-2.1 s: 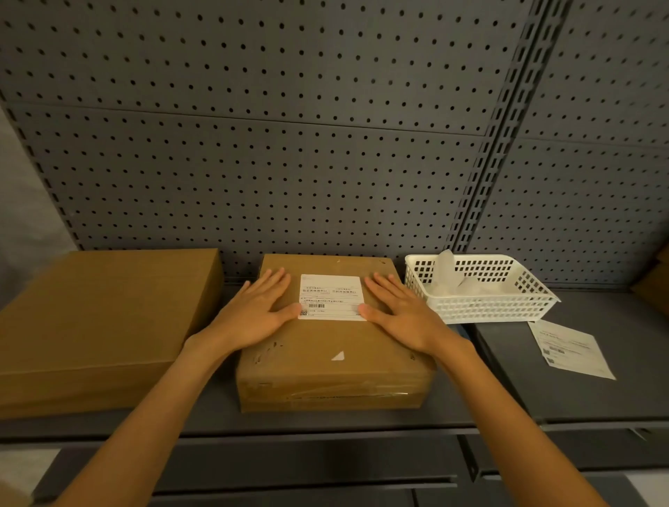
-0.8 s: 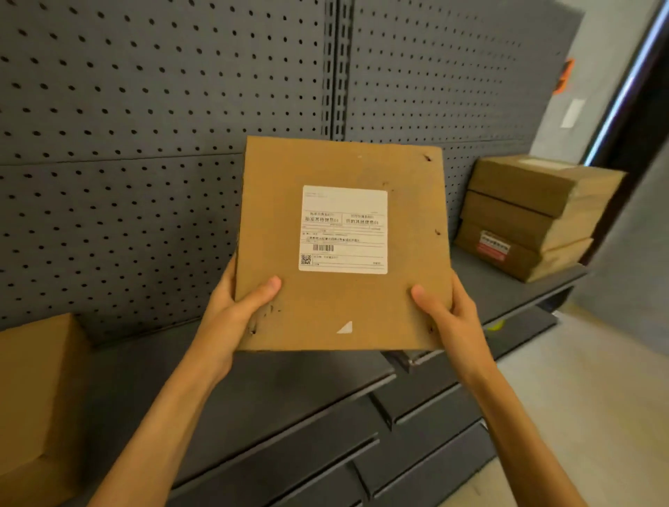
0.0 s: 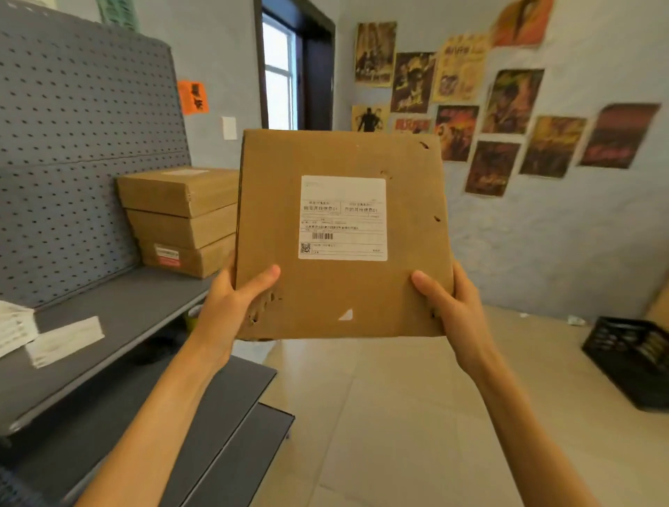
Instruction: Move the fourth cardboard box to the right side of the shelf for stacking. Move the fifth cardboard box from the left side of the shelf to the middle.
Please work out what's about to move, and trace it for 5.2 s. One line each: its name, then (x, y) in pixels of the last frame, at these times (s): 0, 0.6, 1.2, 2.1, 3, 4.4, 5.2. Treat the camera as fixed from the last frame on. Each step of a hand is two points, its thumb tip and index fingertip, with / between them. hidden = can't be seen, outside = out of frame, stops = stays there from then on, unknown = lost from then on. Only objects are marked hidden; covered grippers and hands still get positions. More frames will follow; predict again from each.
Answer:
scuffed cardboard box with label: (343, 235) (468, 208) (427, 170) (286, 156) (206, 158) (187, 159) (187, 159)
left hand: (277, 267)/(267, 241) (423, 221)/(410, 207) (407, 186)/(385, 172) (302, 177)/(268, 165) (202, 138)/(187, 146) (226, 212)/(203, 196) (307, 389)/(261, 397)
right hand: (416, 273)/(419, 244) (524, 237)/(528, 224) (466, 186)/(464, 182) (334, 163)/(326, 158) (245, 137)/(238, 141) (266, 182)/(255, 163) (288, 290)/(253, 267)

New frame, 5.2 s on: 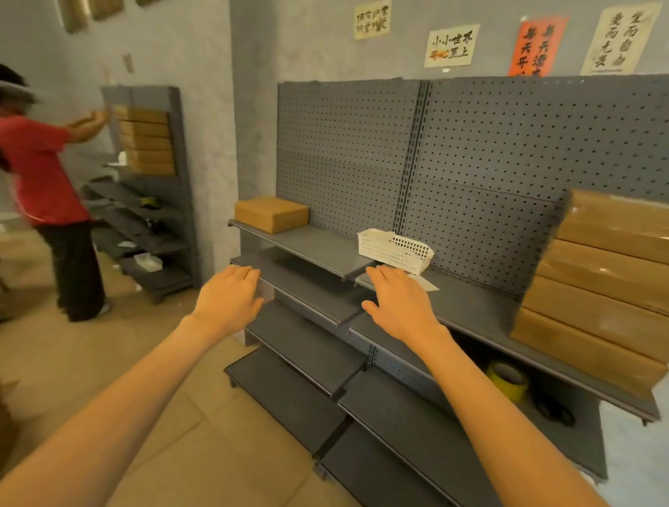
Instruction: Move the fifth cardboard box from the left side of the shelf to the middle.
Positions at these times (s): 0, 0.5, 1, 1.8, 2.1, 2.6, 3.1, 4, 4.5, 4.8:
plain brown cardboard box: (272, 213) (272, 213) (272, 213) (272, 213) (272, 213) (273, 217) (275, 218) (306, 223) (315, 234) (314, 234)
left hand: (265, 294)/(259, 264) (172, 230)/(167, 206) (164, 232)/(162, 214) (209, 195)/(212, 185) (227, 188)/(230, 180) (249, 191)/(250, 196) (255, 199)/(257, 204) (289, 206)/(292, 213) (300, 218)/(300, 224) (300, 219)/(300, 218)
right hand: (362, 297)/(368, 263) (259, 236)/(268, 212) (232, 235)/(240, 216) (244, 201)/(253, 190) (257, 199)/(268, 194) (273, 200)/(289, 209) (274, 207)/(284, 215) (309, 216)/(319, 224) (324, 228)/(335, 238) (326, 229)/(337, 238)

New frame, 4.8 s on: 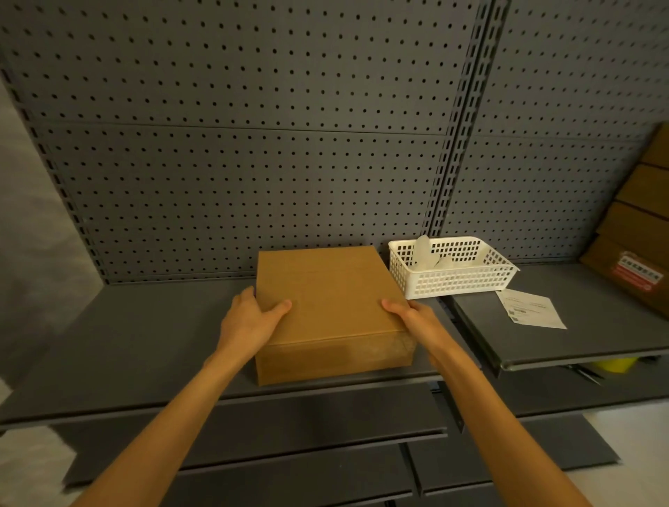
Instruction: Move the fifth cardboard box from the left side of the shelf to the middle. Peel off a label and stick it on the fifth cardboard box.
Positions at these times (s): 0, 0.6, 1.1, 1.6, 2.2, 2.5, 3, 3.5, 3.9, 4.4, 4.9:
white shipping label: (531, 308) (531, 308) (531, 308) (528, 308) (541, 277) (506, 248) (492, 243) (486, 245) (463, 267) (452, 273) (467, 261)
left hand: (290, 298)/(258, 289) (402, 288)/(410, 286) (443, 294)/(448, 300) (444, 297)/(447, 303) (446, 293)/(451, 294) (451, 268)/(458, 268) (451, 266)/(458, 267) (447, 262)/(453, 264) (450, 267)/(454, 267) (452, 272)/(455, 270) (430, 258)/(435, 262)
right hand: (382, 298)/(388, 299) (439, 291)/(444, 298) (542, 307)/(548, 320) (548, 316)/(562, 323) (567, 291)/(569, 294) (530, 265)/(536, 270) (513, 261)/(521, 265) (504, 263)/(514, 267) (483, 269)/(498, 261) (454, 268)/(446, 267) (490, 257)/(481, 259)

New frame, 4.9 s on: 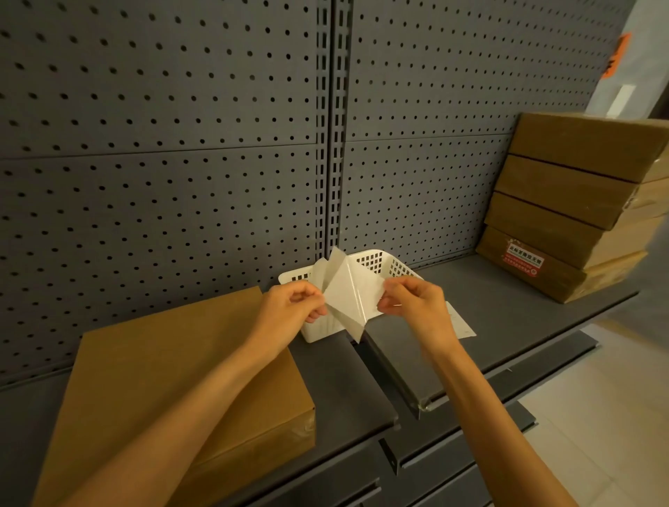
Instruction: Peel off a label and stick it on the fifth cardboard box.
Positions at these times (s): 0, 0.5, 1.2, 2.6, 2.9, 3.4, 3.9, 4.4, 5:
white shipping label: (364, 293) (399, 261) (440, 260) (215, 284) (193, 297) (178, 336) (187, 345) (186, 348) (188, 351)
white label backing paper: (337, 287) (340, 264) (322, 274) hidden (318, 285) stops
left hand: (320, 298)/(326, 304) (298, 267)/(307, 272) (295, 270)/(291, 279) (181, 300)/(197, 296) (146, 319)/(166, 319) (141, 375)/(147, 366) (155, 379)/(155, 369) (154, 373)/(136, 365) (146, 333)/(139, 329)
right hand: (386, 285)/(377, 289) (438, 261)/(426, 263) (455, 257)/(445, 257) (237, 287)/(246, 275) (212, 312)/(212, 313) (198, 346)/(206, 355) (206, 355)/(216, 363) (205, 355)/(216, 363) (202, 356)/(217, 369)

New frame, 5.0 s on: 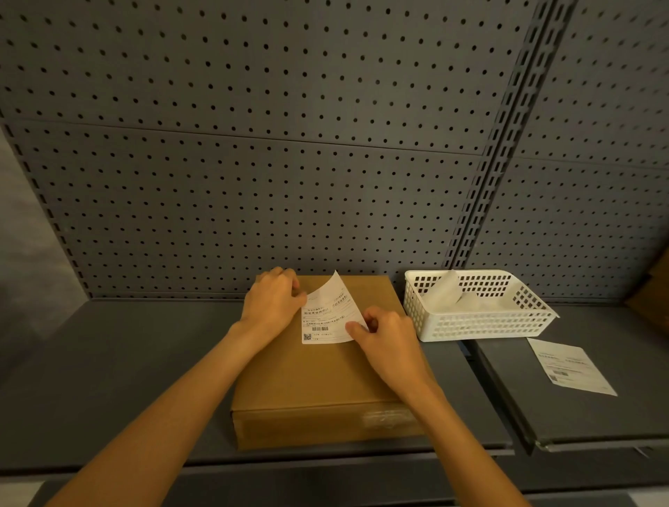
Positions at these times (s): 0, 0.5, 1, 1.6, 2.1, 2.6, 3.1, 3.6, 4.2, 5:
white shipping label: (330, 314) (332, 316) (351, 310) (337, 318) (340, 318) (342, 319) (329, 322) (341, 320) stops
left hand: (303, 289)/(296, 285) (278, 301)/(290, 281) (269, 310)/(287, 285) (271, 306)/(286, 286) (322, 307)/(321, 282) (324, 318)/(323, 289) (322, 316)/(323, 289) (322, 318)/(323, 290) (331, 337)/(324, 293) (285, 314)/(257, 286)
right hand: (349, 320)/(359, 335) (348, 301)/(364, 296) (299, 314)/(296, 290) (362, 310)/(358, 289) (362, 309)/(358, 287) (364, 316)/(361, 293) (331, 324)/(328, 292) (357, 327)/(359, 292) (357, 327)/(360, 293) (388, 322)/(403, 293)

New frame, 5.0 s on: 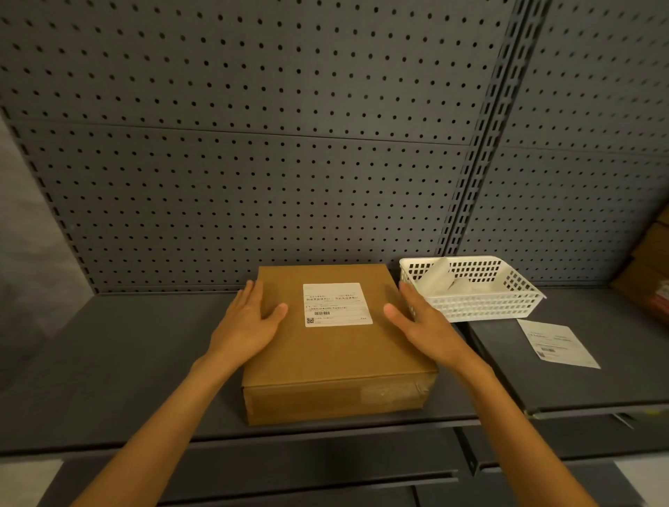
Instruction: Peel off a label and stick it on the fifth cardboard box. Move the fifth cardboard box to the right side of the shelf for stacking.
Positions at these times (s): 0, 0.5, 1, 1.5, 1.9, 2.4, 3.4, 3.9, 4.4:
plain brown cardboard box: (332, 341) (333, 344) (374, 275) outside hidden hidden hidden outside outside
white shipping label: (337, 304) (339, 307) (387, 246) outside hidden hidden hidden outside outside
left hand: (287, 300)/(259, 275) (282, 332)/(275, 324) (295, 280)/(286, 248) (662, 363)/(617, 291) unknown
right hand: (384, 304)/(398, 277) (399, 335)/(396, 337) (470, 320)/(469, 291) outside unknown

